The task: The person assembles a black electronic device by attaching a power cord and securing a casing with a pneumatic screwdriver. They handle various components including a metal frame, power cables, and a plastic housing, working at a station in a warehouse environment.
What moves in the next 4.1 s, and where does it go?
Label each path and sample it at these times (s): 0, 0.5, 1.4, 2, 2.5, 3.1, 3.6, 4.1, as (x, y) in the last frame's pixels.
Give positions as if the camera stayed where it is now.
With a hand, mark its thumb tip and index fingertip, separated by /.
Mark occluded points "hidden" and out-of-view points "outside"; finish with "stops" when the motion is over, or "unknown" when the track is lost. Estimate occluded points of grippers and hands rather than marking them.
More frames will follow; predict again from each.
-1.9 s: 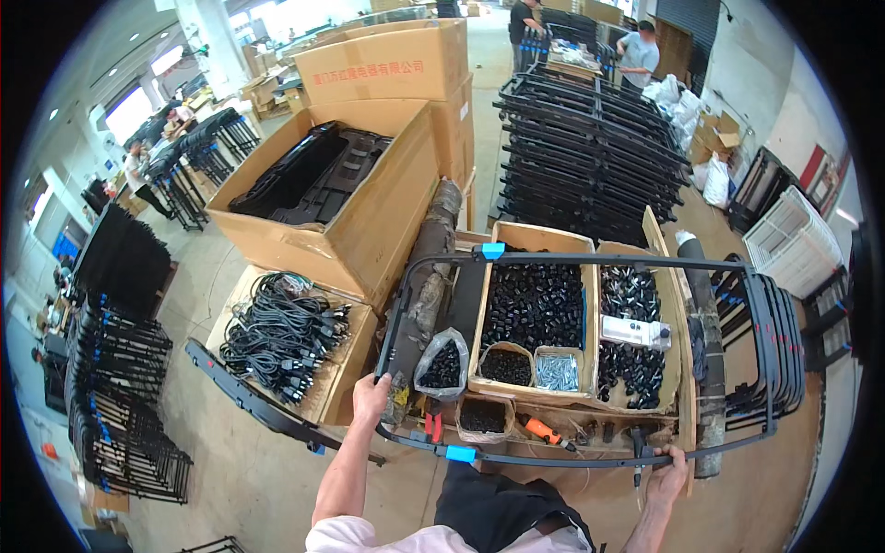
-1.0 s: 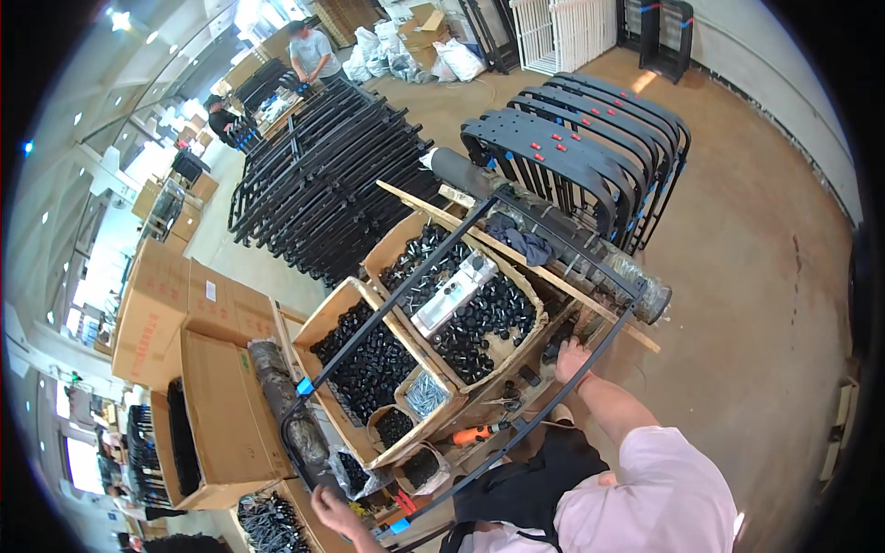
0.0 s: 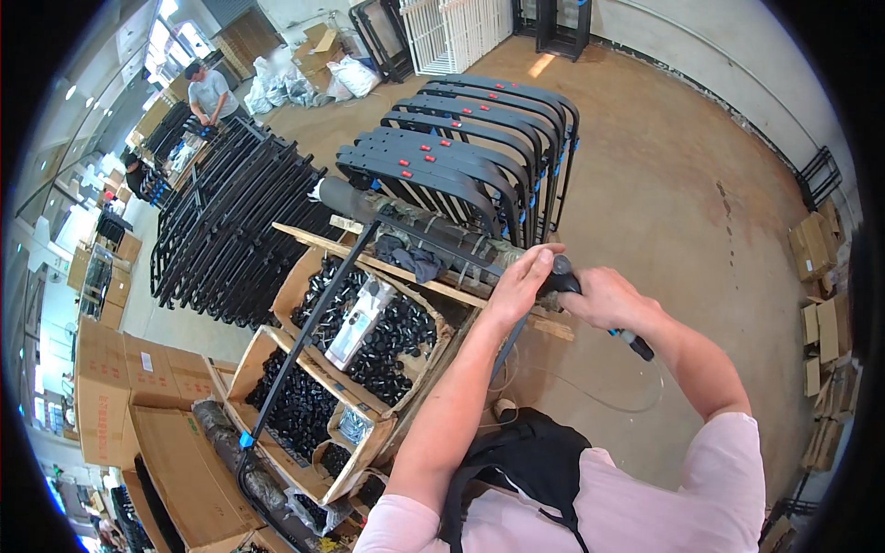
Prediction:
black pistol-grip pneumatic screwdriver: (561, 278) (556, 270) (552, 281) (458, 238) (347, 181) (345, 183) (348, 186) (334, 186)
left hand: (550, 255)/(560, 254) (552, 257)/(559, 260) (558, 264)/(563, 267) (475, 210)/(486, 214) (347, 168)/(359, 172) (345, 173)/(356, 175) (346, 174)/(358, 177) (334, 170)/(345, 174)
right hand: (565, 301)/(578, 298) (554, 294)/(577, 297) (567, 308)/(575, 301) (483, 260)/(505, 263) (360, 196)/(376, 199) (364, 199)/(381, 204) (370, 206)/(379, 207) (354, 204)/(362, 202)

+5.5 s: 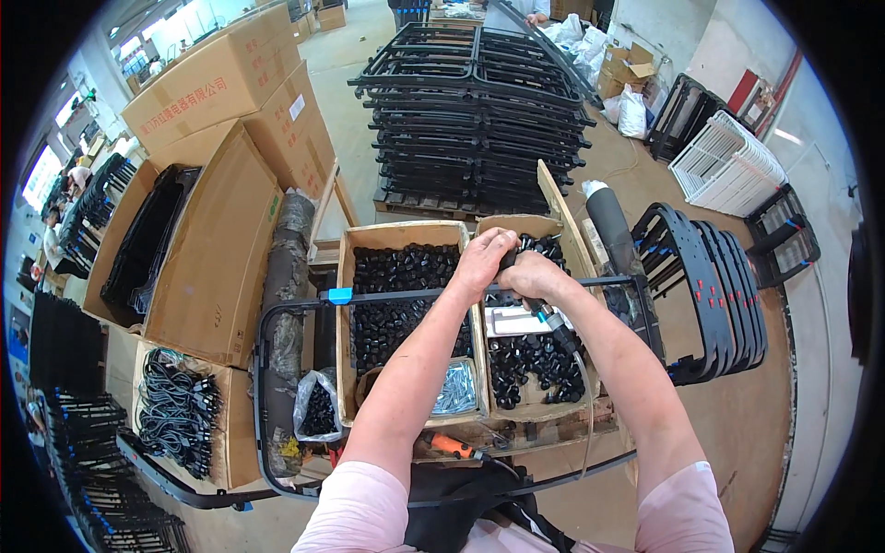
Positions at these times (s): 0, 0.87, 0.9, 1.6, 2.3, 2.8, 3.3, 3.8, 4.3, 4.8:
black pistol-grip pneumatic screwdriver: (509, 260) (547, 395) (555, 418) (534, 514) (532, 513) (538, 507) (546, 503) (474, 495) (360, 384) (358, 371)
left hand: (510, 234)/(518, 245) (563, 357)/(568, 360) (565, 390)/(570, 392) (542, 505)/(547, 500) (539, 506)/(544, 502) (549, 499)/(550, 492) (555, 495)/(554, 493) (460, 476)/(461, 462) (350, 359)/(350, 374) (346, 347)/(346, 362)
right hand: (506, 286)/(512, 292) (548, 404)/(571, 403) (548, 435)/(574, 431) (532, 533)/(553, 527) (530, 530)/(543, 514) (533, 521)/(540, 505) (542, 518)/(551, 504) (475, 513)/(485, 465) (365, 404)/(358, 365) (358, 391)/(360, 353)

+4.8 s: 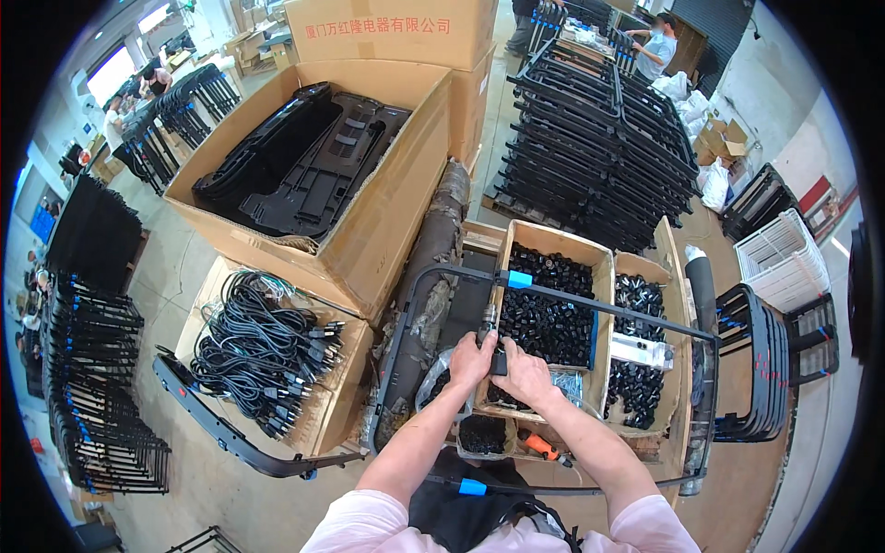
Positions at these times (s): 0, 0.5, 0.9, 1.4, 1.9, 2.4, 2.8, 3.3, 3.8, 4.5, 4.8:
black pistol-grip pneumatic screwdriver: (498, 358) (498, 353) (493, 349) (495, 355) (496, 368) (508, 363) (510, 361) (511, 357) (511, 352) (512, 361) (509, 372)
left hand: (494, 332)/(479, 345) (494, 327)/(474, 335) (496, 323)/(471, 326) (500, 331)/(473, 332) (499, 341)/(474, 345) (512, 340)/(487, 342) (513, 339)/(486, 340) (513, 334)/(487, 332) (515, 329)/(488, 327) (516, 337)/(489, 334) (513, 348)/(486, 347)
right hand: (495, 377)/(508, 341) (489, 372)/(510, 332) (493, 368)/(502, 336) (493, 375)/(500, 346) (495, 386)/(505, 353) (509, 383)/(522, 347) (509, 382)/(522, 346) (509, 379)/(524, 339) (511, 373)/(520, 342) (510, 381)/(517, 353) (510, 393)/(516, 363)

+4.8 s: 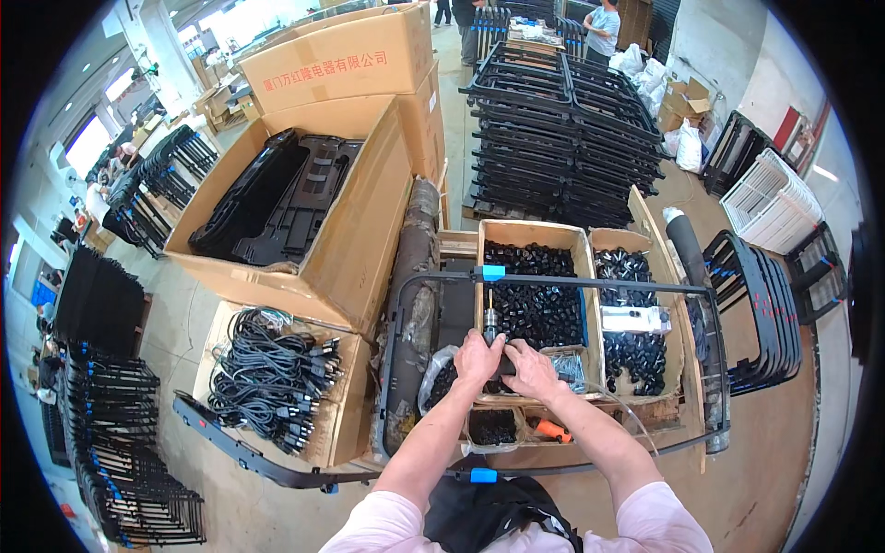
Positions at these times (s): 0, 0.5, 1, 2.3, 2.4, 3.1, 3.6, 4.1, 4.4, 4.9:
black pistol-grip pneumatic screwdriver: (503, 361) (498, 508) (474, 526) (470, 519) (470, 518) (465, 519) (476, 524) (484, 522) stops
left hand: (503, 337)/(478, 342) (493, 488)/(485, 484) (463, 504)/(459, 509) (462, 493)/(454, 499) (461, 491)/(454, 498) (460, 496)/(456, 500) (469, 501)/(466, 506) (475, 498)/(473, 505) (477, 495)/(472, 502) (480, 490)/(473, 497)
right hand: (507, 380)/(508, 351) (502, 526)/(504, 496) (478, 544)/(482, 515) (470, 537)/(480, 499) (469, 536)/(480, 499) (468, 540)/(472, 518) (478, 544)/(485, 520) (487, 542)/(495, 513) (487, 540)/(497, 507) (488, 535)/(495, 505)

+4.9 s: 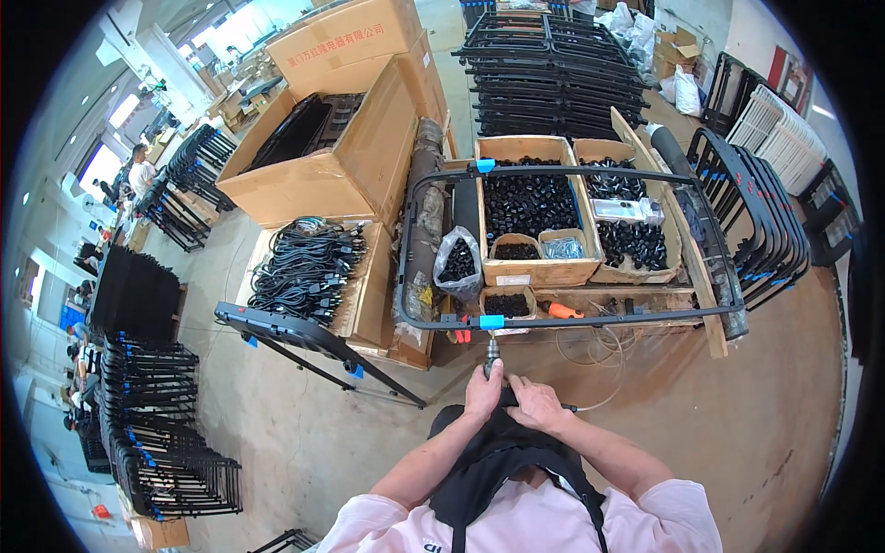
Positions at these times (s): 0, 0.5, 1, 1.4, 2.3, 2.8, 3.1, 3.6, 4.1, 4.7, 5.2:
black pistol-grip pneumatic screwdriver: (507, 394) (504, 398) (502, 413) (592, 377) (666, 303) stops
black round threaded foot knob: hidden hidden hidden hidden hidden (621, 233) (642, 204) (683, 165) (688, 174) stops
black round threaded foot knob: hidden hidden hidden hidden hidden hidden hidden (687, 261) (712, 302) (736, 322) (733, 317)
left hand: (498, 361)/(493, 376) (498, 369)/(494, 382) (501, 387)/(496, 401) (566, 379)/(563, 377) (599, 275)/(598, 272) (623, 235)/(622, 236) (638, 201)/(640, 204) (683, 171)/(679, 169) (682, 178)/(684, 174) stops
right hand: (510, 413)/(514, 377) (508, 417)/(509, 389) (511, 434)/(511, 403) (589, 404)/(603, 387) (661, 350)/(666, 334) (627, 279)/(625, 280) (610, 274)/(604, 276) (690, 261)/(686, 269) (712, 303)/(711, 302) (733, 327)/(738, 318) (731, 319)/(736, 317)

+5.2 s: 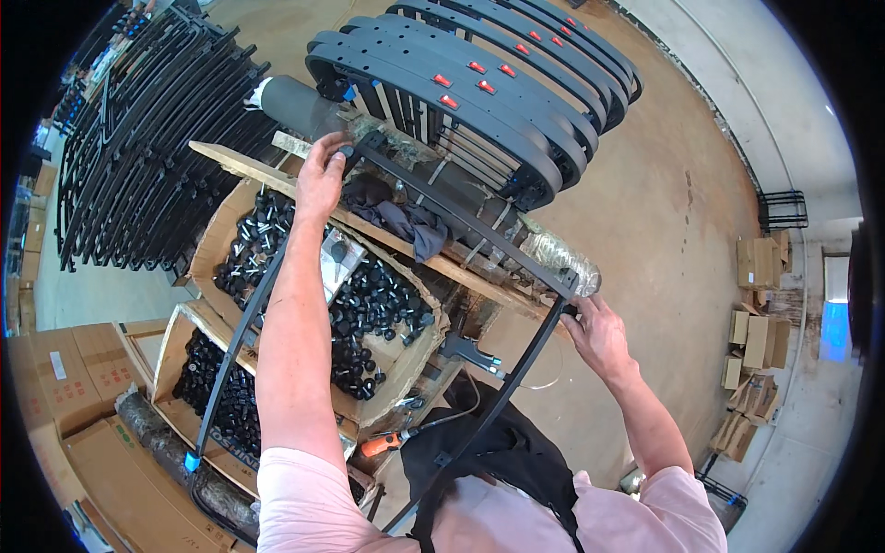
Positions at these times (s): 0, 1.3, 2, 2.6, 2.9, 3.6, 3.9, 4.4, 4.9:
black round threaded foot knob: (570, 311) (570, 308) (566, 311) (561, 309) (560, 309) (565, 306) (565, 304) (567, 307) (552, 324)
left hand: (349, 151)/(350, 137) (355, 154)/(354, 138) (367, 154)/(351, 129) (348, 148)/(311, 130) (285, 158)/(265, 164) (283, 187)/(277, 182) (256, 231)/(255, 211) (256, 225)/(251, 214) (228, 248)/(232, 245)
right hand: (569, 321)/(576, 304) (589, 335)/(591, 311) (577, 318)/(588, 304) (562, 312)/(583, 310) (562, 314)/(582, 310) (570, 310)/(587, 303) (571, 311)/(585, 305) (570, 314)/(585, 308) (439, 268)/(442, 243)

